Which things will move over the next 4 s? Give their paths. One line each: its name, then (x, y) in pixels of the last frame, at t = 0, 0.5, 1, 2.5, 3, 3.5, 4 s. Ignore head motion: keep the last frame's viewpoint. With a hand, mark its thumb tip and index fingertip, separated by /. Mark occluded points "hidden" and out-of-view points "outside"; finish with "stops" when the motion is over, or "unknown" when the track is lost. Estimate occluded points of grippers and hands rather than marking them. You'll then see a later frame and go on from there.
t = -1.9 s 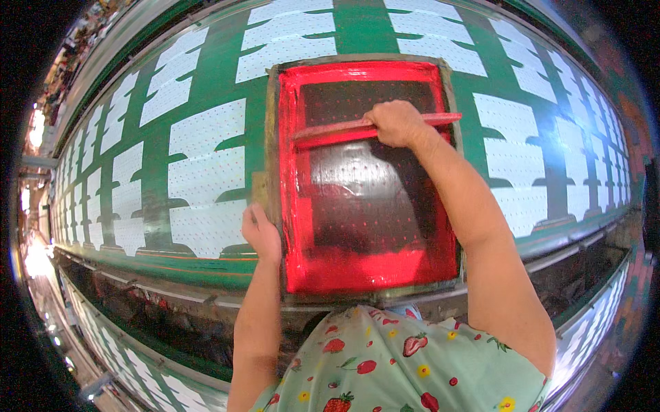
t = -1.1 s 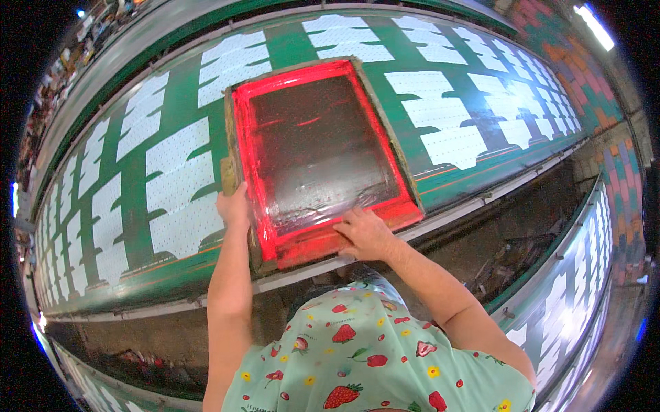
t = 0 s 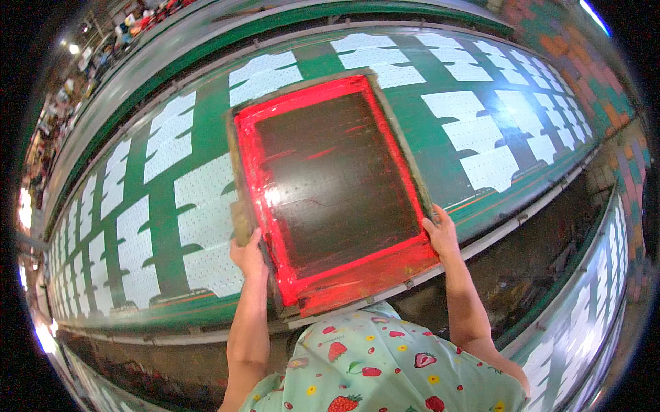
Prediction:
screen printing frame with red ink: (328, 183) (358, 173) (360, 177) (357, 174) (356, 172) (360, 181) (365, 180)
red-stained squeegee: (366, 278) (366, 278) (400, 259) (341, 123) (339, 111) (364, 159) (395, 251)
left hand: (258, 229)/(247, 228) (291, 219)/(277, 219) (296, 217)/(280, 222) (278, 227)/(270, 225) (278, 231)/(272, 229) (277, 219)/(272, 219) (287, 209)/(271, 211)
right hand: (422, 219)/(433, 207) (447, 221)/(456, 200) (414, 263)/(398, 255) (343, 121)/(330, 117) (341, 109)/(332, 107) (368, 162)/(353, 156) (397, 256)/(386, 248)

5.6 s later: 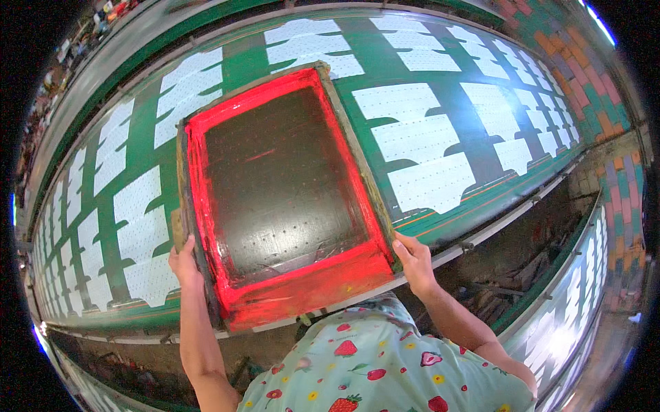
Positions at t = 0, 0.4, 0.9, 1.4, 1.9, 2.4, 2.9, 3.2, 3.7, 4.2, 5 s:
screen printing frame with red ink: (280, 185) (367, 151) (417, 141) (412, 146) (423, 148) (424, 151) (418, 147) (414, 141) (414, 140) (415, 142) (423, 150)
red-stained squeegee: (309, 289) (309, 289) (309, 289) (438, 239) (447, 216) (450, 219) (411, 132) (392, 92) (395, 86) (395, 88) (448, 218)
left hand: (192, 237)/(187, 234) (272, 198)/(261, 196) (343, 185)/(328, 183) (348, 183)/(333, 182) (356, 172)/(339, 178) (352, 172)/(339, 172) (350, 182)/(339, 181) (349, 186)/(339, 185) (350, 188)/(337, 189) (348, 185)/(339, 186) (351, 170)/(329, 171)
right hand: (394, 245)/(393, 236) (454, 206)/(453, 199) (487, 198)/(484, 192) (479, 231)/(473, 217) (461, 218)/(448, 210) (458, 223)/(448, 212) (420, 134)/(408, 125) (397, 92)/(387, 86) (405, 86)/(390, 82) (400, 89)/(392, 87) (453, 227)/(445, 215)

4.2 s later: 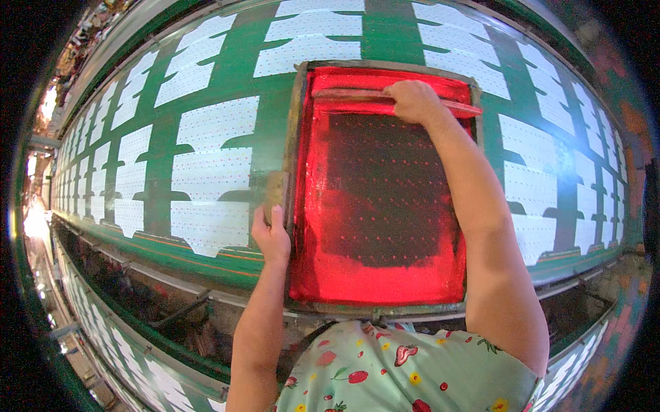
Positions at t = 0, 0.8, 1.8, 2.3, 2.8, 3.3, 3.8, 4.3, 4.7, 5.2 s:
screen printing frame with red ink: (388, 177) (393, 191) (395, 188) (396, 189) (433, 167) (520, 192) (534, 199) (527, 197) (533, 210) (530, 202)
red-stained squeegee: (397, 100) (389, 278) (382, 293) (382, 293) (382, 293) (382, 293) (382, 293) (509, 274) (520, 278) (519, 255)
left hand: (275, 206)/(272, 201) (288, 188)/(271, 180) (276, 197)/(269, 194) (279, 202)/(271, 198) (282, 175)/(272, 165) (443, 208)/(433, 201) (469, 213)/(457, 206) (474, 208)/(458, 207) (480, 204)/(462, 192) (469, 208)/(457, 195)
right hand: (397, 103)/(390, 98) (384, 296)/(379, 279) (483, 235)/(487, 209) (489, 228)/(486, 206) (502, 221)/(494, 205) (555, 222)/(549, 217) (562, 235)/(567, 223) (531, 289)/(529, 280) (531, 287)/(525, 276) (528, 262)/(527, 249)

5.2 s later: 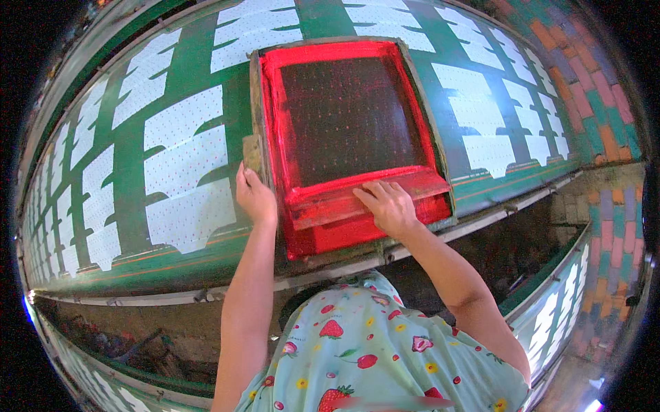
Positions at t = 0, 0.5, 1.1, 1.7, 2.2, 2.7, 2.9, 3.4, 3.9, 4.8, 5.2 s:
screen printing frame with red ink: (349, 136) (344, 132) (342, 126) (350, 141) (352, 138) (361, 138) (354, 135) (353, 136) (395, 125) (478, 123) (467, 126)
red-stained squeegee: (371, 202) (343, 86) (336, 57) (363, 151) (381, 230) (387, 233) (387, 233) (387, 233) (387, 233) (387, 233) (477, 202)
left hand: (248, 169)/(243, 161) (243, 179)/(239, 173) (242, 183)/(239, 177) (246, 167)/(240, 162) (265, 160)/(245, 163) (249, 164)/(237, 167) (250, 167)/(238, 169) (250, 176)/(240, 175) (272, 153)/(260, 150) (427, 140)/(410, 133) (427, 139)/(412, 138)
right hand: (375, 205)/(358, 189) (349, 85)/(333, 77) (342, 56)/(327, 53) (365, 153)/(352, 148) (373, 239)/(366, 222) (446, 205)/(449, 192) (444, 205)/(441, 196) (444, 207)/(440, 199) (474, 191)/(472, 181) (518, 179)/(516, 173) (515, 199)/(514, 184)

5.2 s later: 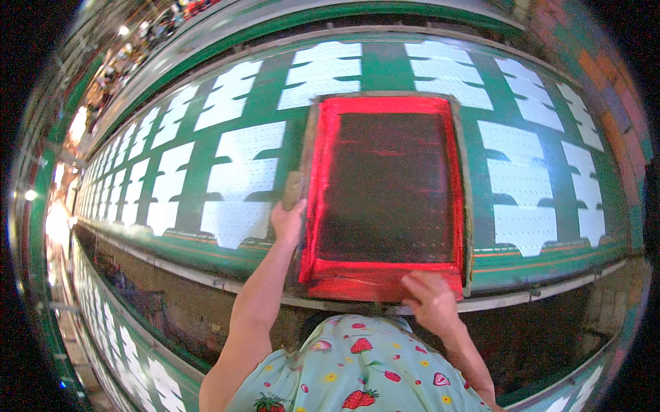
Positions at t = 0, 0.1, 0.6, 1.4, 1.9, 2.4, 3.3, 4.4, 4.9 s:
screen printing frame with red ink: (388, 188) (385, 188) (383, 187) (378, 185) (384, 182) (385, 183) (389, 188) (390, 192) (411, 184)
red-stained squeegee: (386, 285) (386, 285) (397, 263) (398, 190) (396, 115) (397, 125) (399, 263) (384, 292) (384, 292)
left hand: (304, 201)/(295, 198) (306, 200)/(296, 199) (312, 194)/(301, 198) (296, 198)/(294, 195) (287, 206)/(289, 204) (287, 204)/(289, 206) (305, 190)/(296, 187) (296, 201)/(284, 201) (302, 193)/(296, 189)
right hand: (414, 297)/(412, 275) (404, 300)/(394, 283) (397, 273)/(385, 261) (395, 193)/(382, 179) (393, 112)/(383, 107) (393, 122)/(385, 118) (382, 282)/(379, 269) (472, 268)/(468, 269) (495, 262)/(489, 262)

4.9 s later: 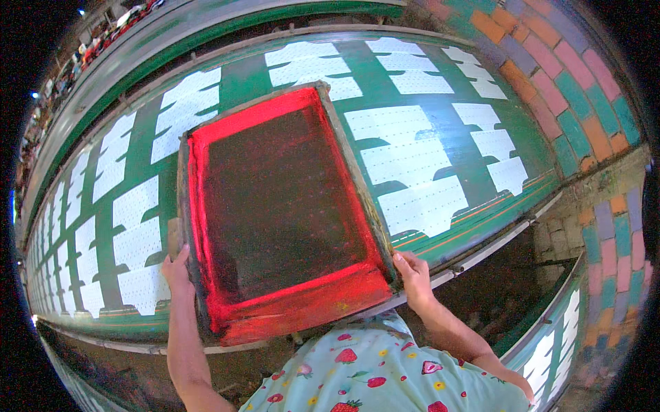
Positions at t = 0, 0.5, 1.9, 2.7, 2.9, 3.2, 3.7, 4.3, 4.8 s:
screen printing frame with red ink: (278, 206) (377, 178) (414, 181) (412, 177) (409, 177) (405, 174) (400, 172) (407, 177) (409, 172)
red-stained squeegee: (307, 309) (307, 309) (426, 234) (412, 214) (393, 177) (371, 134) (364, 112) (382, 174) (408, 235)
left hand: (186, 246)/(181, 242) (286, 216)/(271, 212) (341, 200)/(327, 203) (335, 203)/(325, 201) (333, 207)/(325, 206) (328, 214)/(324, 216) (324, 218)/(323, 226) (327, 207)/(318, 210) (338, 196)/(317, 196)
right hand: (395, 257)/(390, 257) (463, 221)/(458, 222) (452, 244)/(440, 240) (432, 213)/(422, 203) (416, 173)/(406, 165) (395, 129)/(384, 123) (385, 106)/(375, 103) (415, 169)/(404, 167) (438, 253)/(434, 244)

